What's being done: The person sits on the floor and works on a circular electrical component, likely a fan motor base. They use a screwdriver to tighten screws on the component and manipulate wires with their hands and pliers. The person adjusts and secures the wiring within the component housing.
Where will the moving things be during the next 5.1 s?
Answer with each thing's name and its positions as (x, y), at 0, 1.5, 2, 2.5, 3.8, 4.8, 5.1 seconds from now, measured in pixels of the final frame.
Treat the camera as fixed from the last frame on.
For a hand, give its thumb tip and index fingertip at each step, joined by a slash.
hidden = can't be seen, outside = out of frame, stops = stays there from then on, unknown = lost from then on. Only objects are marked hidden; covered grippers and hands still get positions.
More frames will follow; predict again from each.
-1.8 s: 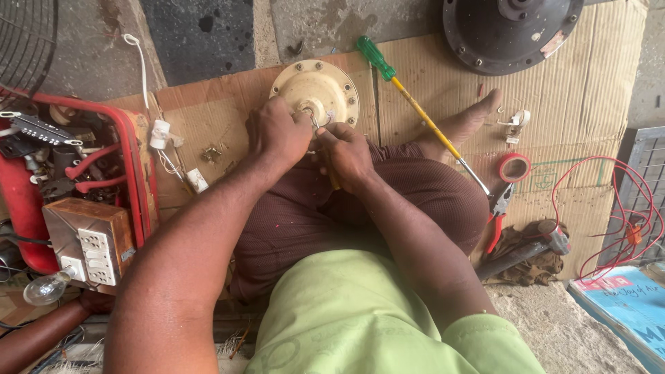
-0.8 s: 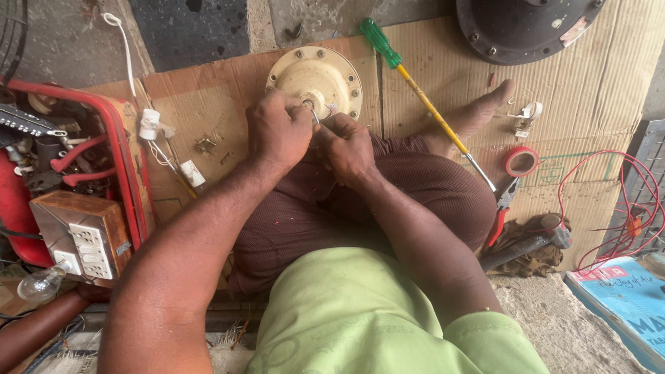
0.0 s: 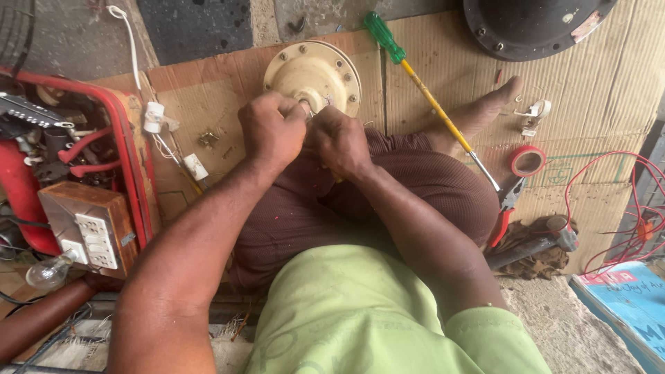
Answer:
cream round fan motor with wires: (312, 86) (311, 88) (310, 89) (309, 91) (308, 76) (290, 87) (287, 93)
small yellow-handled screwdriver: (324, 143) (335, 130) (336, 127) (332, 127) (326, 118) (314, 132) (304, 139)
left hand: (306, 104)/(299, 110) (293, 105)/(294, 106) (297, 111)/(296, 115) (291, 114)/(288, 118) (304, 95)/(301, 114) (286, 131)/(295, 135) (281, 133)/(288, 131)
right hand: (313, 127)/(312, 130) (333, 131)/(332, 122) (331, 123)/(328, 120) (328, 125)/(325, 121) (299, 88)/(303, 109) (298, 110)/(290, 122) (286, 120)/(281, 128)

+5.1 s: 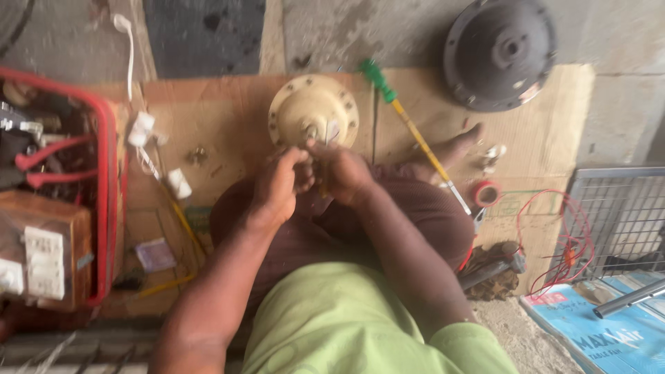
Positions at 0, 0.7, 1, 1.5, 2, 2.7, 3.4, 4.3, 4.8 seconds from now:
small yellow-handled screwdriver: (325, 159) (316, 143) (315, 146) (333, 137) (344, 140) (354, 134) (364, 128) (362, 118) (363, 110)
left hand: (301, 152)/(307, 151) (301, 125)/(305, 131) (301, 128)/(304, 127) (296, 132)/(291, 137) (322, 122)/(319, 138) (309, 129)/(315, 118) (319, 123)/(316, 116) (322, 127)/(315, 118) (337, 107)/(340, 105)
right hand: (310, 140)/(304, 147) (309, 140)/(305, 148) (308, 145)/(306, 151) (313, 146)/(327, 106) (326, 135)/(335, 106) (322, 126)/(333, 128) (343, 107)/(341, 105) (344, 101)/(348, 104) (340, 99)/(346, 105)

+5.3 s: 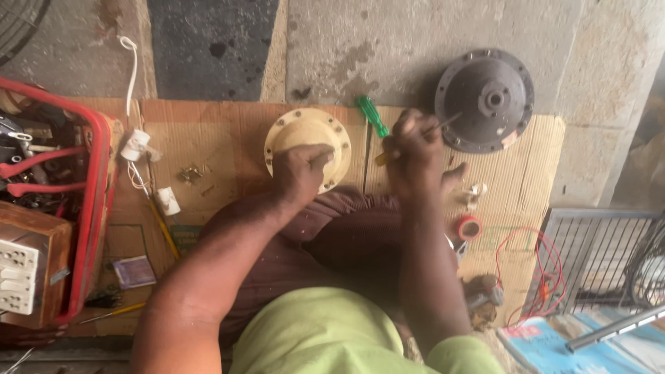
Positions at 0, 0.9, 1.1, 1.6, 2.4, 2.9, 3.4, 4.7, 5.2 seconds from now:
cream round fan motor with wires: (308, 150) (307, 153) (307, 151) (305, 154) (302, 158) (302, 160) (301, 161) (296, 164) (297, 165)
small yellow-handled screwdriver: (418, 138) (340, 164) (342, 159) (355, 154) (348, 168) (336, 179) (334, 181) (329, 179) (325, 191)
left hand: (332, 155)/(333, 148) (314, 161)/(310, 159) (313, 157)/(313, 151) (309, 163)/(316, 158) (312, 170)/(312, 159) (304, 172)/(305, 159) (301, 172)/(302, 161) (297, 175)/(300, 164) (301, 176)/(302, 167)
right hand: (394, 132)/(397, 133) (321, 155)/(318, 151) (321, 149)/(320, 146) (330, 141)/(330, 138) (324, 150)/(336, 140) (320, 161)/(322, 150) (319, 166)/(320, 158) (307, 176)/(306, 166) (308, 175)/(312, 173)

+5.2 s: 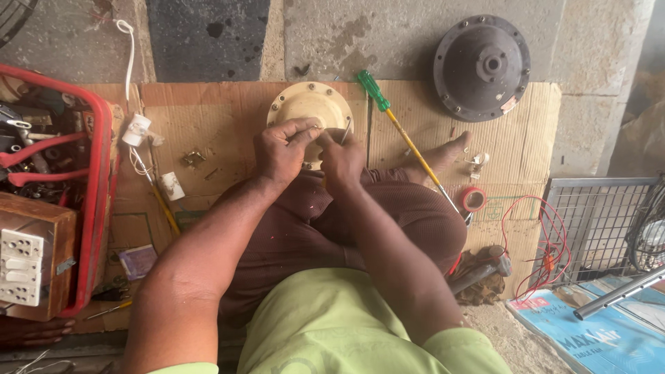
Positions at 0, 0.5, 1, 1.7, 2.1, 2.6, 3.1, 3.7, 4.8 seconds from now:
cream round fan motor with wires: (310, 124) (310, 124) (308, 123) (304, 121) (304, 120) (303, 121) (301, 115) (306, 113) (310, 104)
small yellow-handled screwdriver: (338, 152) (339, 148) (336, 142) (345, 136) (341, 127) (333, 135) (333, 130) (336, 135) (345, 113)
right hand: (320, 135)/(324, 135) (324, 137)/(326, 128) (323, 128)/(325, 123) (330, 128)/(323, 124) (322, 119)/(317, 122) (321, 126)/(322, 121) (320, 124)/(316, 119) (323, 124)/(323, 116) (326, 120)/(319, 113)

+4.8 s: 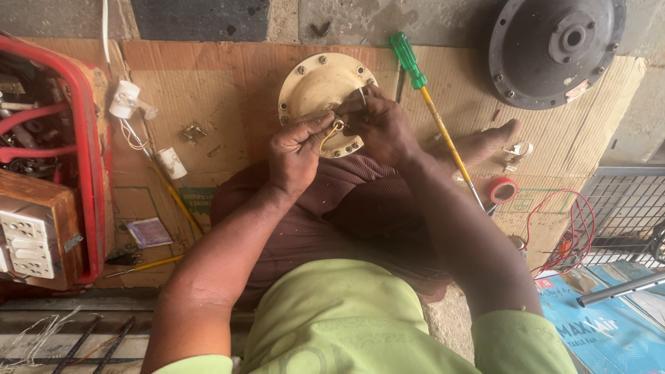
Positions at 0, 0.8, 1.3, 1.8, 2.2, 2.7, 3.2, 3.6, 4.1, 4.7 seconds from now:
cream round fan motor with wires: (328, 105) (334, 107) (335, 153) (341, 155) (341, 161) (335, 159) (335, 150) (334, 154) stops
small yellow-handled screwdriver: (369, 116) (390, 111) (397, 155) (406, 143) (385, 132) (377, 137) (379, 139) (371, 140) (378, 133) (376, 142)
left hand: (330, 129)/(332, 118) (308, 100)/(295, 81) (301, 125)/(301, 138) (301, 128)/(290, 139) (340, 119)/(341, 107) (332, 119)/(339, 112) (337, 129)/(341, 117) (340, 147)/(336, 129) stops
right hand: (346, 122)/(338, 114) (375, 84)/(370, 73) (376, 147)/(375, 139) (384, 125)/(383, 121) (359, 130)/(363, 133) (357, 135)/(352, 133) (352, 125)/(353, 125) (349, 125)/(345, 122) (349, 130)/(348, 122) (349, 131)/(351, 131)

